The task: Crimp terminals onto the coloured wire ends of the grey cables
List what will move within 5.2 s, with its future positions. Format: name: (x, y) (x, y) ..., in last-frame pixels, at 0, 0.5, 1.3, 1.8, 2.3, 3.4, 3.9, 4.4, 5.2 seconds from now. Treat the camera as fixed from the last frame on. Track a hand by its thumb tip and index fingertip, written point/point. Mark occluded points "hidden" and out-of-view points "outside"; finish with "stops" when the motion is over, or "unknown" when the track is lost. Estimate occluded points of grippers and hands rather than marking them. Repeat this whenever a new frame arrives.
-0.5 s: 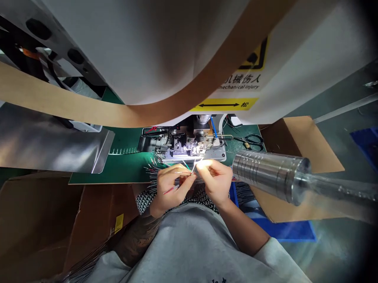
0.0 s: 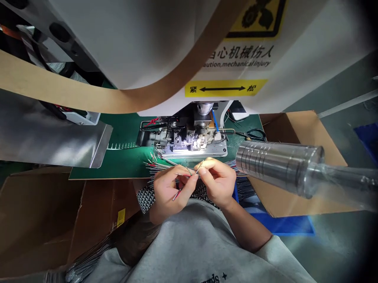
grey cable with coloured wire ends: (193, 173) (193, 171) (190, 167) (192, 176) (191, 168) (195, 157) stops
left hand: (196, 176)/(194, 180) (195, 174)/(194, 179) (192, 170)/(192, 173) (191, 178)/(192, 179) (193, 170)/(195, 174) (196, 160)/(198, 161) (190, 157)/(193, 164) (191, 158)/(195, 161) (193, 156)/(193, 161)

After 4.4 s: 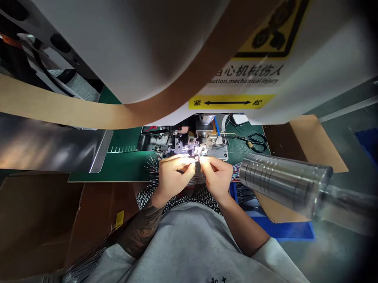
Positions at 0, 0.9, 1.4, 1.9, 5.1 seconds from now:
left hand: (192, 163)/(195, 167) (194, 161)/(194, 166) (195, 160)/(196, 166) (198, 159)/(196, 166) (194, 160)/(189, 172)

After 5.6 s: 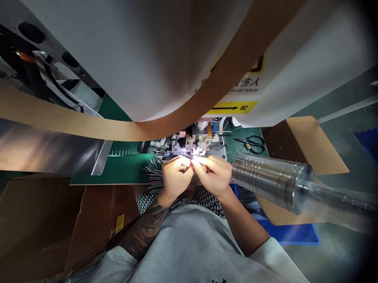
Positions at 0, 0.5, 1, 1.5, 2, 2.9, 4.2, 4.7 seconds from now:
grey cable with coloured wire ends: (191, 160) (190, 176) (193, 181) (193, 182) (194, 180) (191, 181) stops
left hand: (192, 161)/(188, 174) (194, 184)/(189, 185) (197, 197)/(202, 175) (198, 198)/(202, 174) (200, 198)/(200, 176) (197, 183)/(197, 190) (195, 180)/(193, 192) (196, 181)/(194, 192)

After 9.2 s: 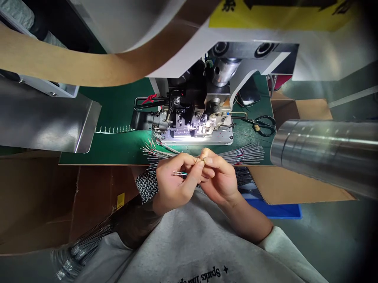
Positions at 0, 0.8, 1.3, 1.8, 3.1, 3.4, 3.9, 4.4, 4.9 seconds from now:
grey cable with coloured wire ends: (197, 163) (196, 163) (179, 177) (184, 171) (195, 171) (195, 173) (191, 175) (188, 175) (192, 176)
black scissors: (258, 125) (258, 125) (262, 120) (281, 179) (226, 190) (218, 195) (217, 193) (214, 193) (215, 195)
left hand: (205, 161)/(203, 172) (202, 162)/(200, 172) (190, 172)/(194, 172) (195, 165)/(196, 178) (202, 171)/(205, 178) (204, 171)/(204, 175) (201, 172)/(204, 179) (197, 170)/(197, 178) (200, 174)/(199, 184)
right hand: (203, 156)/(204, 164) (202, 158)/(203, 167) (274, 128)/(267, 122) (273, 171)/(265, 156) (209, 185)/(209, 177) (198, 193)/(201, 186) (205, 188)/(205, 186) (198, 191)/(200, 190) (201, 190)/(200, 189)

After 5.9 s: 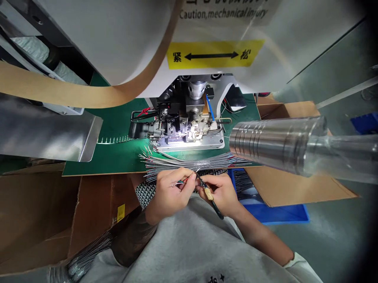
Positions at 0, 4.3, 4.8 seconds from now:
grey cable with coloured wire ends: (188, 178) (186, 157) (190, 165)
black scissors: (209, 193) (252, 122) (252, 122)
left hand: (193, 174)/(195, 182) (183, 154)/(186, 159) (194, 171)/(196, 178)
right hand: (197, 189)/(194, 191) (187, 159)/(185, 161) (186, 168)/(190, 172)

